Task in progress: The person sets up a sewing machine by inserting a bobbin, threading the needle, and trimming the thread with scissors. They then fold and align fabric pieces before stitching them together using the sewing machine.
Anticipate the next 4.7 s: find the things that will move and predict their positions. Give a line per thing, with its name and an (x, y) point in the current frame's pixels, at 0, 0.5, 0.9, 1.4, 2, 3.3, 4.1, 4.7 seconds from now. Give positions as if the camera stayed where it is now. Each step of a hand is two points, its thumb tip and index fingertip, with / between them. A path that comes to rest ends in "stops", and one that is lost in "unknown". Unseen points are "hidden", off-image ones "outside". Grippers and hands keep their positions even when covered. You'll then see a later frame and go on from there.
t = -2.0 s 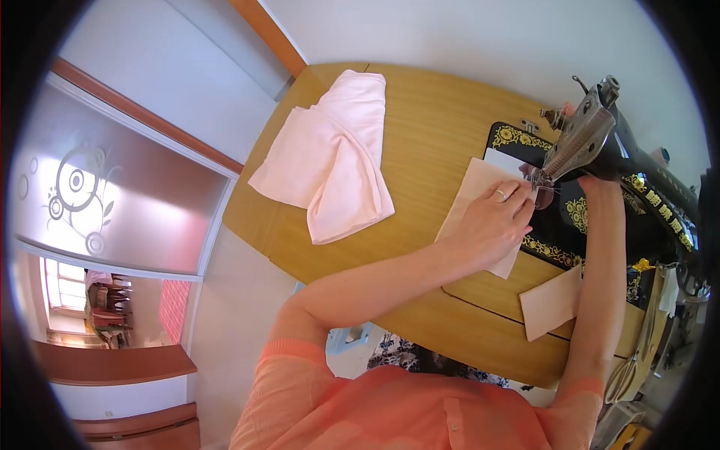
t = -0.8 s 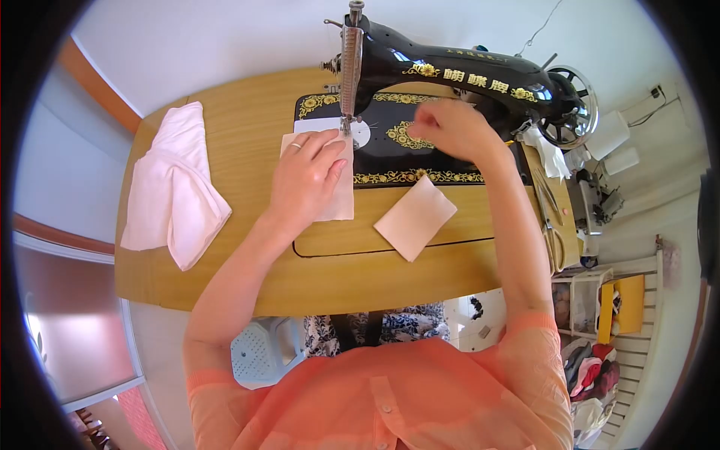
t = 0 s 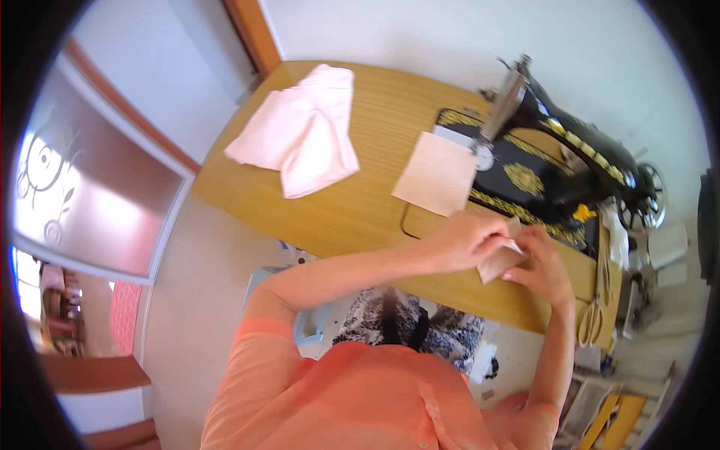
pale pink garment: (304, 130) (304, 130) (301, 132) (294, 129) (303, 135) (317, 141) (311, 134) (311, 134)
peach fabric rectangle: (502, 254) (386, 244) (383, 240) (383, 240) (383, 240) (383, 240) (468, 268) (524, 232)
left hand: (499, 244)/(498, 240) (317, 203)/(317, 196) (286, 178)/(281, 181) (246, 145)/(250, 140) (288, 185)/(284, 176) (313, 201)/(313, 193) (443, 183)/(452, 177) (465, 182)/(476, 163)
right hand: (506, 270)/(513, 247) (392, 209)/(398, 205) (342, 161)/(358, 161) (321, 86)/(320, 100) (349, 150)/(360, 141) (387, 167)/(392, 161) (505, 268)/(510, 260) (505, 108)/(494, 108)

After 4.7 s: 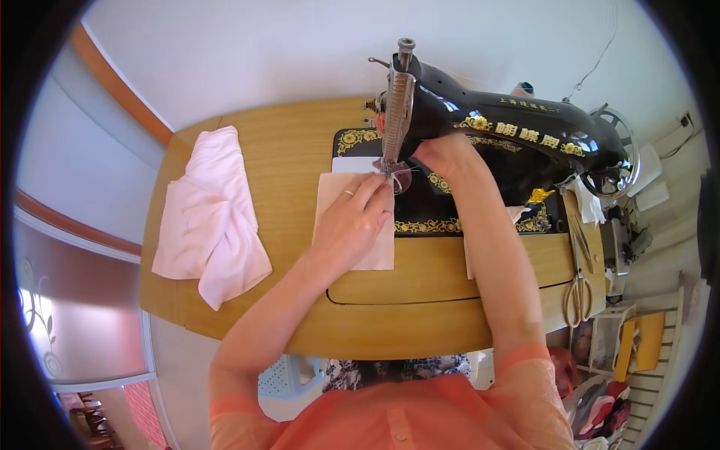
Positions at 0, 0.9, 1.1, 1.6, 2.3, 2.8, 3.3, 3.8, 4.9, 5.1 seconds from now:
left hand: (383, 215)/(388, 190) (383, 217)/(388, 190) (386, 218)/(390, 189) (388, 223)/(389, 191) (388, 219)/(389, 189) (389, 222)/(389, 194) (388, 225)/(389, 197) (388, 222)/(389, 192) (384, 229)/(391, 215) (378, 255)/(385, 247)
right hand: (406, 106)/(394, 111) (407, 92)/(396, 95) (408, 96)/(398, 99) (408, 94)/(396, 99) (416, 91)/(400, 93) (417, 87)/(399, 86) (417, 90)/(400, 90) (413, 93)/(398, 94) (418, 125)/(411, 124) (426, 159)/(420, 156)

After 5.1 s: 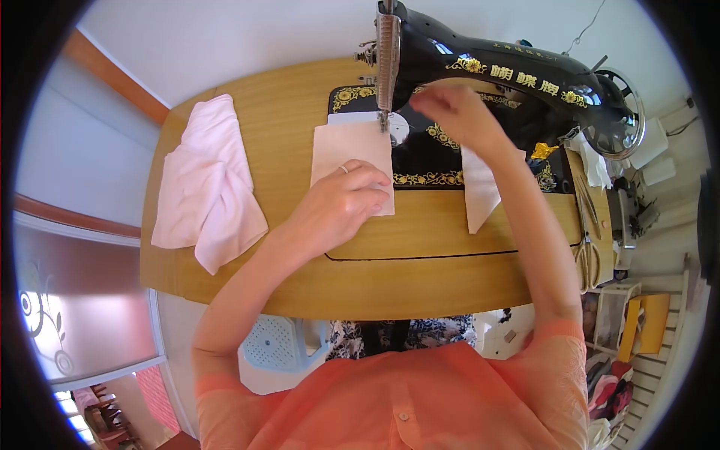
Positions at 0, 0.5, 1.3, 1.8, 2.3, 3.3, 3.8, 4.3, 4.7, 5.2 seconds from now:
peach fabric rectangle: (352, 168) (353, 168) (351, 161) (350, 154) (350, 144) (350, 131) (350, 122) (352, 117) (351, 112) (348, 105)
left hand: (375, 208)/(382, 199) (373, 239)/(384, 213) (369, 245)/(385, 207) (369, 233)/(386, 196) (370, 220)/(385, 186) (371, 196)/(385, 166) (370, 186)/(384, 157) (370, 187)/(382, 151) (373, 177)/(380, 143) (374, 169)/(379, 139)
right hand: (422, 111)/(416, 108) (421, 188)/(407, 174) (397, 186)/(388, 159) (396, 182)/(391, 155) (411, 148)/(408, 134) (384, 106)/(385, 103) (394, 111)/(385, 102) (397, 109)/(390, 100) (397, 103)/(390, 94) (419, 152)/(401, 139)

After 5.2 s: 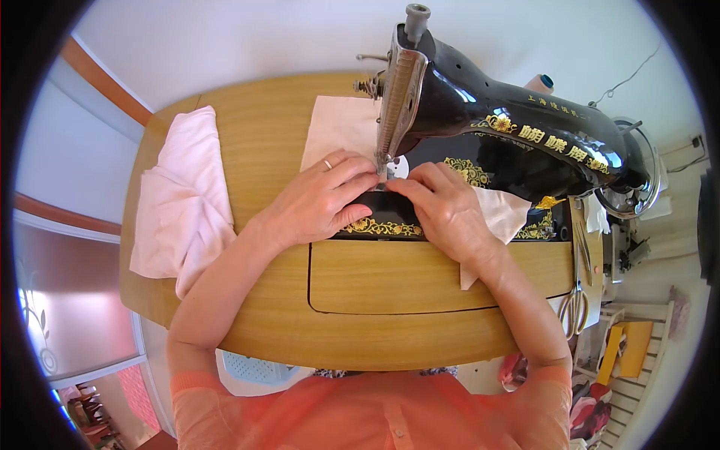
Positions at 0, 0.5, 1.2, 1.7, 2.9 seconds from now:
left hand: (367, 215)/(375, 182) (363, 212)/(374, 180) (363, 210)/(371, 171) (375, 202)/(371, 169) (364, 195)/(372, 170)
right hand: (419, 198)/(400, 184) (410, 199)/(392, 179) (411, 199)/(394, 177) (412, 190)/(397, 174) (418, 85)/(402, 78)

